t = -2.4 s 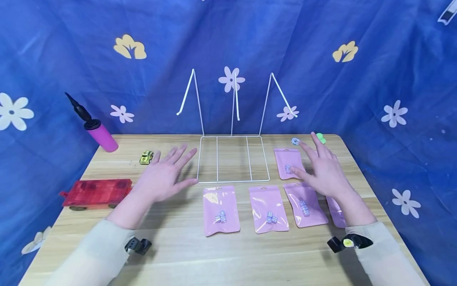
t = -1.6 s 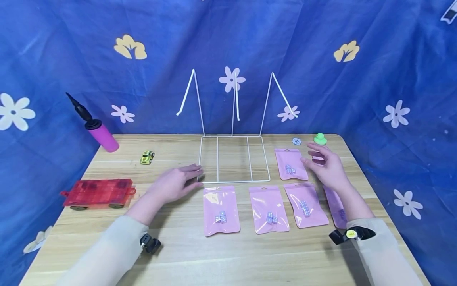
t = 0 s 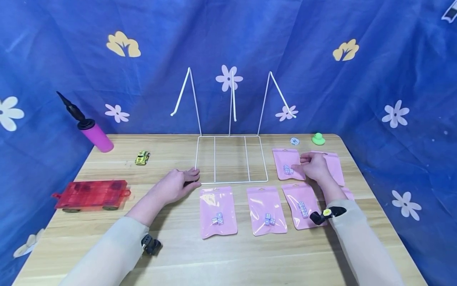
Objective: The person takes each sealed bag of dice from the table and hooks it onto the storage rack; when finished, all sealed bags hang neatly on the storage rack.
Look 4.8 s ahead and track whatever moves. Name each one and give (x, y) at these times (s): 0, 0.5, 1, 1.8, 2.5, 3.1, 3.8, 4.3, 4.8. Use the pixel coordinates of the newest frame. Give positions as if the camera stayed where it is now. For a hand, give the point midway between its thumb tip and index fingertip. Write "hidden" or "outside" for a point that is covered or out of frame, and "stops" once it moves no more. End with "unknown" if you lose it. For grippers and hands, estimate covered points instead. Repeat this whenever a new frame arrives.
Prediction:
pink sealed bag of dice: (288, 164) (289, 165) (289, 163) (299, 151) (311, 152) (303, 144) (291, 141) (286, 136) (281, 125)
right hand: (285, 161) (287, 162) (289, 162) (299, 152) (311, 154) (302, 146) (292, 142) (287, 138) (281, 126)

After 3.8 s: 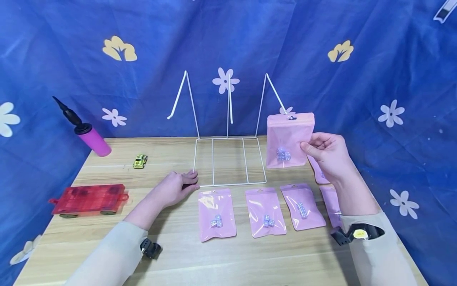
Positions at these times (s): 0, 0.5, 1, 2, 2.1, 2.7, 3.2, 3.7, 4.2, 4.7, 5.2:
pink sealed bag of dice: (288, 141) (283, 137) (278, 126) (273, 111) stops
right hand: (289, 143) (284, 139) (278, 127) (272, 116) (272, 115) (297, 132) (319, 148) (324, 162) (324, 168) (323, 168) (322, 165)

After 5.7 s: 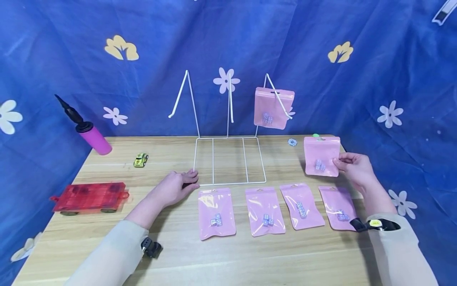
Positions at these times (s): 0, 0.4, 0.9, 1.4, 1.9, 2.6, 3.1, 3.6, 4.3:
pink sealed bag of dice: (322, 156) (324, 151) (326, 145) (314, 141) (279, 143) (241, 145) (231, 146) (231, 142) (229, 129)
right hand: (322, 160) (325, 155) (327, 150) (315, 147) (284, 149) (247, 149) (238, 151) (235, 146) (233, 134)

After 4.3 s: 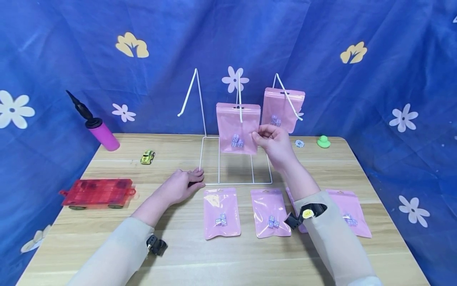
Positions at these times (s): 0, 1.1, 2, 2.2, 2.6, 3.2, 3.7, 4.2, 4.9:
pink sealed bag of dice: (239, 129) (238, 113) stops
right hand: (241, 134) (240, 117) (271, 142) (287, 151) (313, 167) (339, 184) (348, 203) (346, 207) (349, 198)

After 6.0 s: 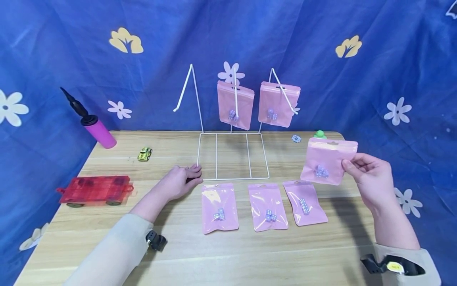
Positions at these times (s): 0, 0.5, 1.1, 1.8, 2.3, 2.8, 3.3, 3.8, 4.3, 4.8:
pink sealed bag of dice: (328, 162) (301, 158) (271, 156) (234, 150) (207, 147) (184, 138) (181, 135) (182, 119) (187, 107) (190, 102)
right hand: (332, 160) (304, 155) (274, 153) (238, 145) (212, 142) (188, 133) (184, 130) (182, 115) (186, 103) (198, 112)

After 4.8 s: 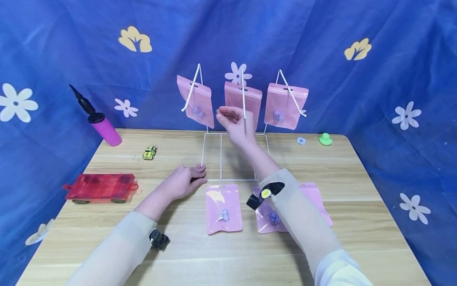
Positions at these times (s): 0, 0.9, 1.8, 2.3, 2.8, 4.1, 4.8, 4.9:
pink sealed bag of dice: (314, 202) (314, 202) (314, 202) (310, 203) (309, 203) (319, 168) (313, 147) (309, 146)
right hand: (205, 112) (281, 162) (309, 190) (307, 197) (307, 198) (321, 168) (313, 147) (309, 145)

